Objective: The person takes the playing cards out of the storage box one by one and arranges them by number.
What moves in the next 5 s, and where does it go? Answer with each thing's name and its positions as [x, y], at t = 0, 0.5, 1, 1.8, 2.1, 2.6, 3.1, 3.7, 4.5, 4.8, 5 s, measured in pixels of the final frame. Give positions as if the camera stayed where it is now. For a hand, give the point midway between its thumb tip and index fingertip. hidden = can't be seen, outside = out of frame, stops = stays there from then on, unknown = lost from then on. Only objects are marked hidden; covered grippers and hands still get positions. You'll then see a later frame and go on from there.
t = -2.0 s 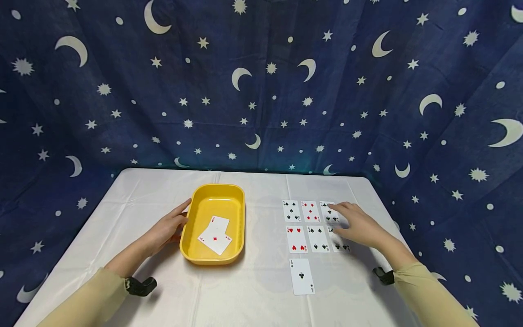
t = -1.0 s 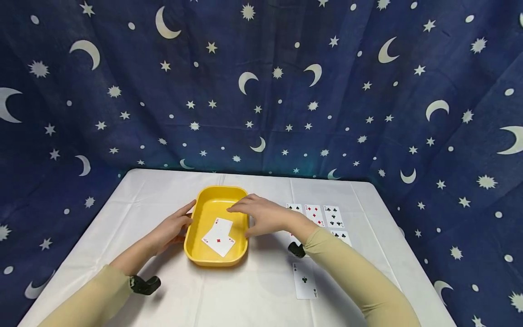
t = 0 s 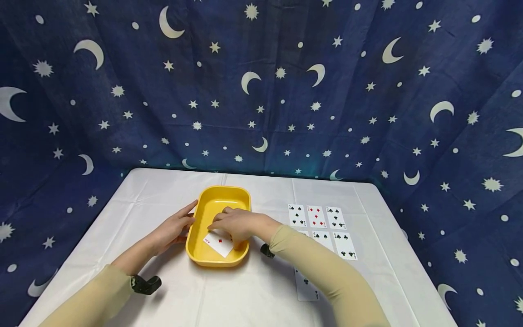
ace of diamonds playing card: [220, 242] [219, 242] [219, 240] [223, 232] [233, 219] [272, 215] [308, 235] [328, 259] [333, 279] stops
right hand: [223, 239] [222, 240] [223, 240] [223, 234] [234, 221] [273, 217] [311, 235] [331, 261] [336, 281] stops

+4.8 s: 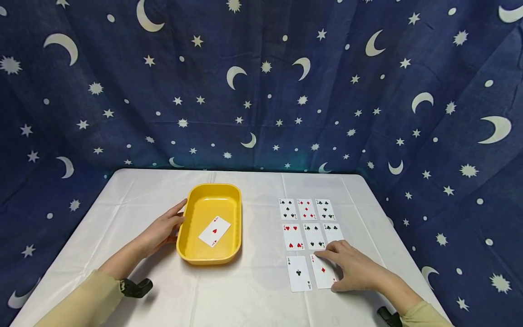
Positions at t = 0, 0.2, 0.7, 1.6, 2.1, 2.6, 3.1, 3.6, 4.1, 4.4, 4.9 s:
right hand: [326, 272] [327, 272] [328, 270] [304, 243] [285, 236] [272, 232] [256, 223] [233, 222] [219, 234] [217, 244] [217, 237]

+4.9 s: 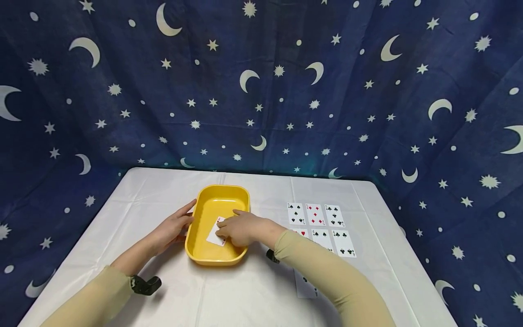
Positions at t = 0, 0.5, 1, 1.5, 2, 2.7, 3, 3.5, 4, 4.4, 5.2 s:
ace of hearts playing card: [220, 232] [219, 231] [218, 231] [218, 230] [218, 230] [218, 230] [218, 230] [218, 231] [219, 227] [226, 217] [263, 215]
right hand: [225, 238] [219, 240] [225, 242] [220, 236] [222, 234] [222, 232] [223, 234] [222, 234] [221, 228] [229, 219] [266, 215]

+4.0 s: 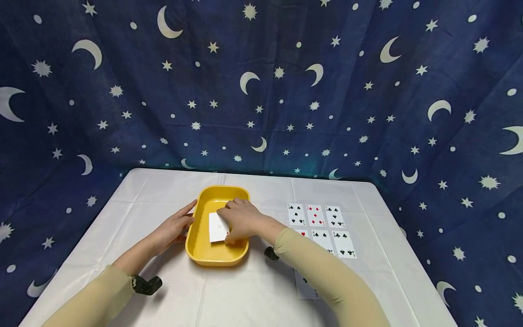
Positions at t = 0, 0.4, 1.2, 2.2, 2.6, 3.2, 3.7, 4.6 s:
ace of hearts playing card: [219, 227] [227, 218] [262, 216] [328, 240] [350, 251] [357, 272] [358, 279] [356, 279]
right hand: [222, 228] [229, 219] [265, 216] [333, 241] [356, 253] [364, 273] [363, 280] [361, 281]

